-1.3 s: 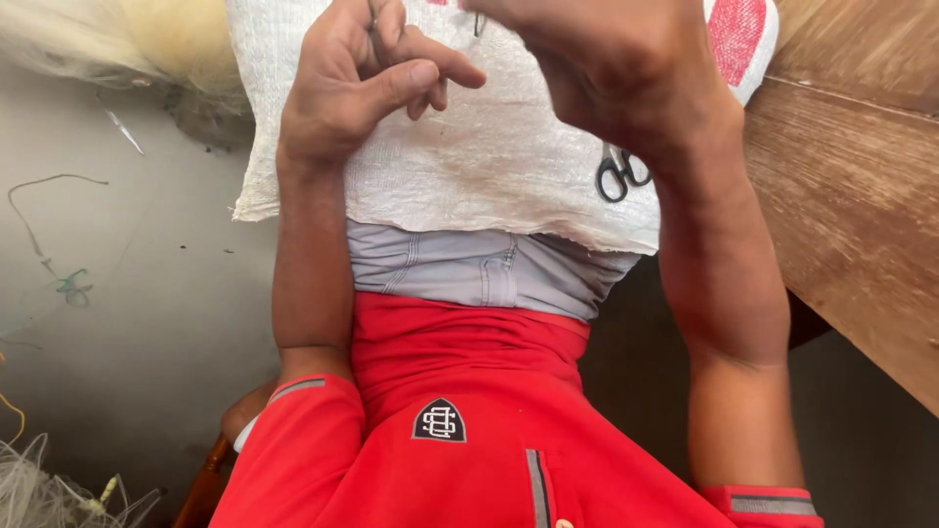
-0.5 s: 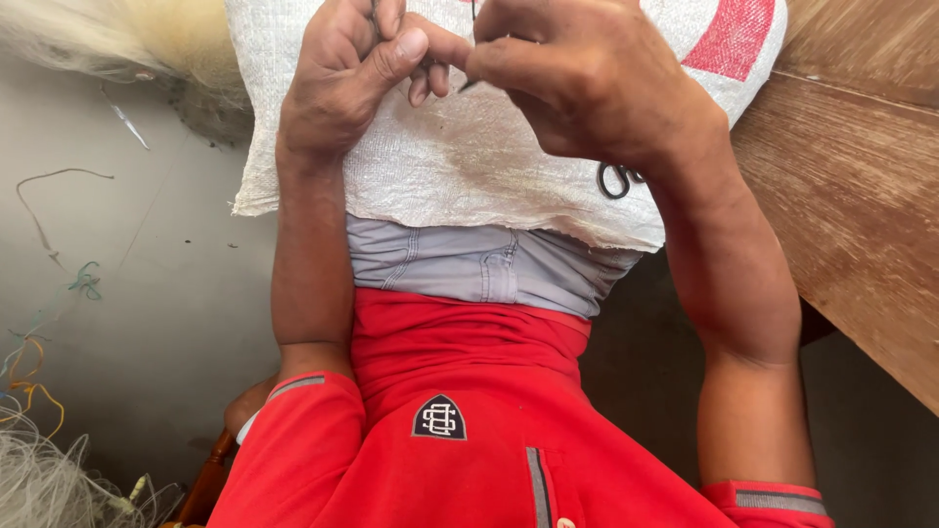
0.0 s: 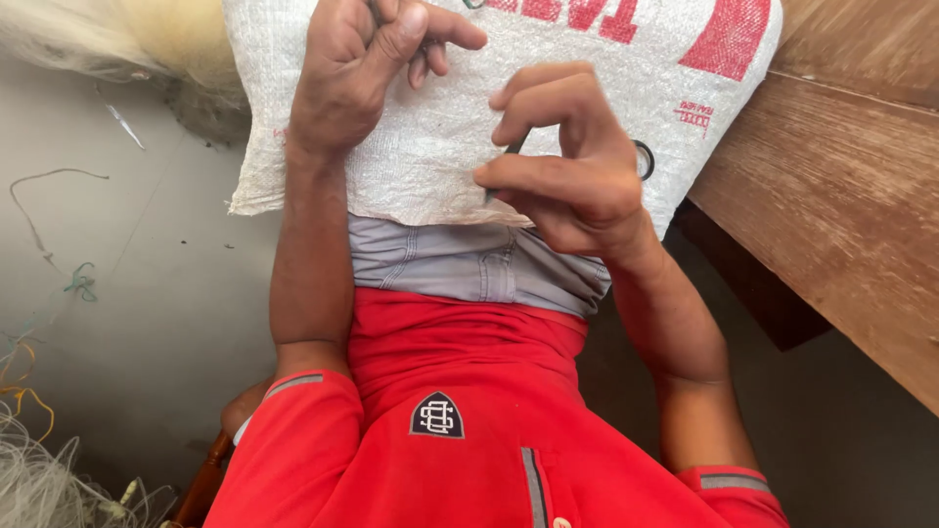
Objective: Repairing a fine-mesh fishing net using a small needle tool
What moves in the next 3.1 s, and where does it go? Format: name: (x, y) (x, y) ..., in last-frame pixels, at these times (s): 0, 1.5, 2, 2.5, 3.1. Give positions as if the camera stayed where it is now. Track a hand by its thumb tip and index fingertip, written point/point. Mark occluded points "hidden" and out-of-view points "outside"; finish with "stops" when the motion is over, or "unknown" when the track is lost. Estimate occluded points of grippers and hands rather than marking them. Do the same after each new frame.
small black netting needle: (508, 158) (601, 33) (481, 60) (489, 56) (463, 62)
fine-mesh fishing net: (389, 18) (397, 34) (396, 32) (352, 9) (343, 12)
left hand: (419, 18)/(430, 38) (372, 7)/(435, 12) (370, 21)/(373, 34) (320, 7)/outside (301, 9)/outside
right hand: (483, 192)/(481, 182) (557, 45)/(549, 19) (484, 32)/(451, 40) (483, 35)/(470, 23) (451, 39)/(432, 32)

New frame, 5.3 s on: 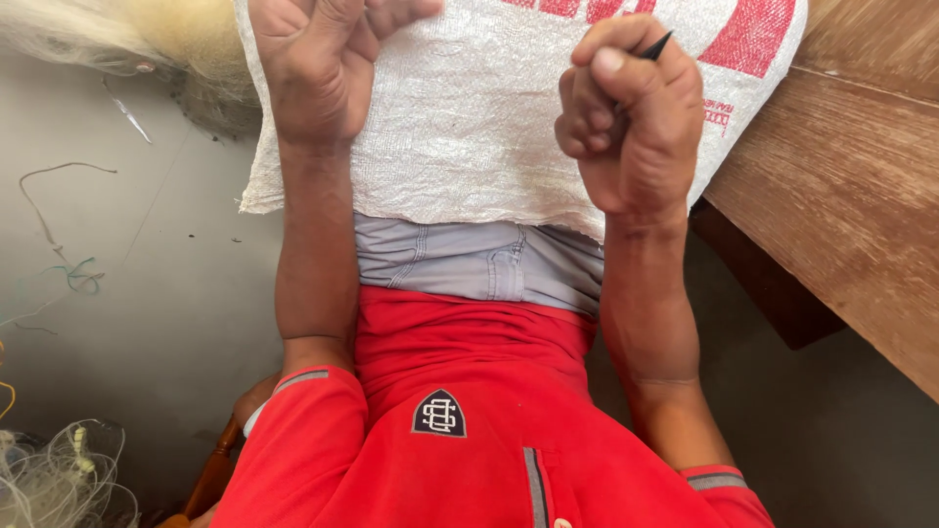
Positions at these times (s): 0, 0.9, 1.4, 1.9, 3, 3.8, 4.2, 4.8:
small black netting needle: (640, 70) (514, 61) (509, 134) (511, 145) (819, 154) (727, 108) (695, 92) (535, 70)
fine-mesh fishing net: (359, 12) (383, 38) (409, 71) (415, 77) (418, 72) (417, 76) (416, 63) (417, 58)
left hand: outside (403, 48)/(375, 18) (399, 83)/(373, 46) (433, 121)/(386, 54) (455, 120)/(394, 59) (453, 120)/(403, 69) (454, 106)/(400, 61) (443, 85)/(387, 53)
right hand: (600, 59)/(590, 59) (489, 51)/(471, 47) (468, 134)/(465, 124) (473, 143)/(470, 137) (749, 130)/(752, 117) outside/(745, 48) (594, 62)/(589, 52) (499, 60)/(480, 60)

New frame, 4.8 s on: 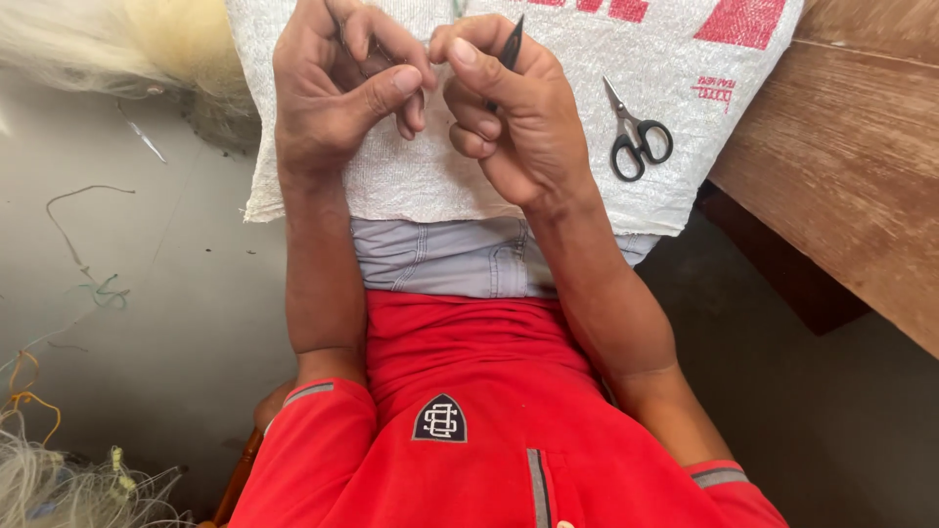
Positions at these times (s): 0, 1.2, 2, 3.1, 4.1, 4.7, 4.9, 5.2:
small black netting needle: (506, 59) (510, 66) (497, 66) (495, 55) (499, 51) (546, 85) (563, 136) (663, 153)
fine-mesh fishing net: (384, 56) (384, 53) (393, 68) (405, 63) (401, 51) (375, 57) (379, 57) (384, 62)
left hand: (414, 82)/(353, 53) (386, 51)/(334, 31) (363, 44)/(331, 25) (385, 65)/(347, 19) (381, 48)/(363, 14) (392, 87)/(345, 49) (397, 90)/(353, 52) (406, 93)/(366, 53)
right hand: (466, 51)/(448, 52) (489, 50)/(482, 42) (480, 56)/(470, 45) (460, 43)/(457, 36) (463, 37)/(459, 32) (509, 95)/(513, 32) (530, 147)/(523, 96) (639, 165)/(638, 128)

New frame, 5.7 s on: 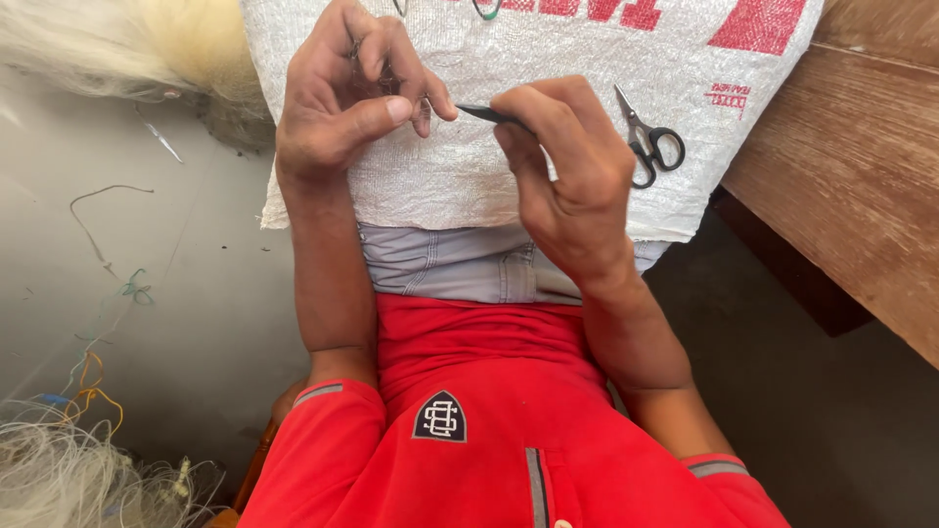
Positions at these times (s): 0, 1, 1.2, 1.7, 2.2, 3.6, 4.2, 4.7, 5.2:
small black netting needle: (499, 117) (439, 87) (425, 104) (447, 264) (484, 174) (517, 9) (535, 86) (520, 121) (550, 139)
fine-mesh fishing net: (387, 81) (384, 74) (382, 77) (379, 76) (377, 75) (371, 74) (361, 56) (347, 35) (332, 23)
left hand: (401, 109)/(363, 72) (405, 114)/(364, 67) (401, 108)/(354, 68) (397, 106)/(345, 64) (392, 109)/(344, 66) (387, 107)/(347, 69) (406, 102)/(321, 41) (378, 67)/(316, 34) (369, 56)/(313, 27)
right hand: (502, 129)/(497, 106) (422, 97)/(416, 66) (389, 138)/(386, 118) (431, 269)/(429, 256) (477, 165)/(507, 68) outside/(637, 57) (480, 86)/(474, 61) (483, 120)/(478, 103) (507, 146)/(500, 147)

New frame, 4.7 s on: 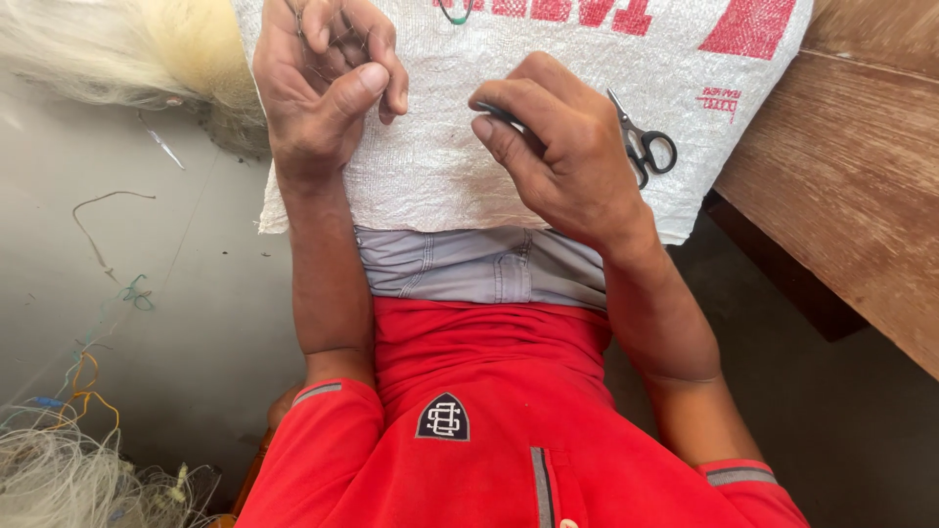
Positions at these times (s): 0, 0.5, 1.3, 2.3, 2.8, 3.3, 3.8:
small black netting needle: (514, 123) (542, 140) (544, 200) (490, 242) (464, 247) (451, 253) (515, 167)
fine-mesh fishing net: (349, 44) (335, 33) (345, 38) (356, 50) (362, 60) (363, 58) (360, 50)
left hand: (378, 75)/(319, 43) (370, 64)/(316, 37) (382, 74)/(320, 48) (387, 88)/(329, 60) (399, 102)/(339, 65) (395, 99)/(340, 66) (391, 87)/(337, 53)
right hand: (479, 123)/(473, 106) (501, 147)/(495, 149) (497, 200)/(489, 182) (457, 237)/(444, 222) (431, 242)/(419, 231) (418, 250)/(403, 238) (460, 156)/(457, 131)

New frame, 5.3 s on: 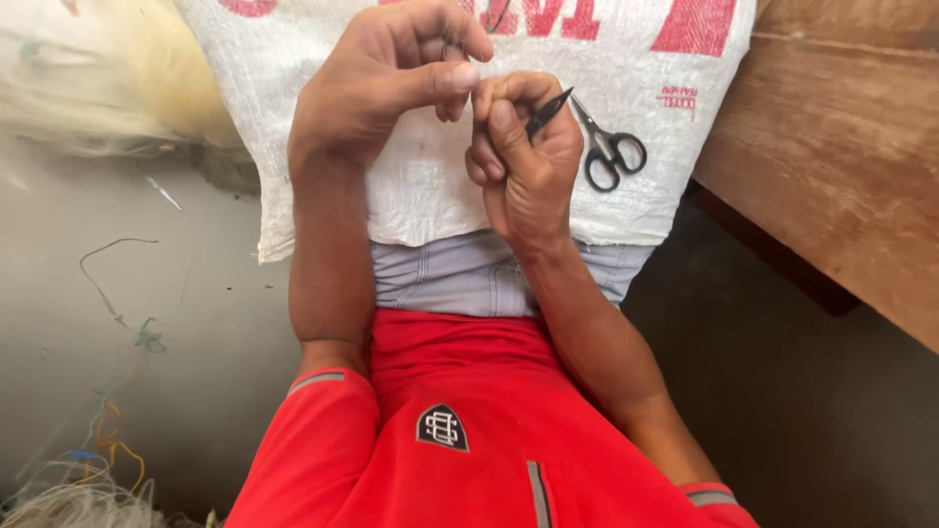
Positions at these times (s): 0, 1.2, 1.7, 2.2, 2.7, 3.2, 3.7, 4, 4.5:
small black netting needle: (541, 117) (536, 101) (529, 102) (523, 95) (556, 171) (512, 239) (492, 257) (474, 255) (430, 250)
fine-mesh fishing net: (458, 62) (449, 57) (443, 61) (435, 58) (410, 49) (409, 69) (411, 67) (417, 77) (392, 49)
left hand: (465, 76)/(477, 41) (458, 68)/(467, 71) (456, 86)/(462, 81) (445, 70)/(454, 62) (444, 71)/(449, 73) (445, 87)/(448, 87) (445, 84)/(451, 88) (448, 82)/(446, 86) (416, 47)/(413, 66)
right hand: (496, 105)/(501, 93) (495, 94)/(501, 81) (489, 97)/(495, 80) (483, 86)/(481, 62) (513, 165)/(498, 151) (473, 215)/(466, 198) (464, 239)/(454, 219) (458, 235)/(442, 218) (406, 232)/(393, 214)

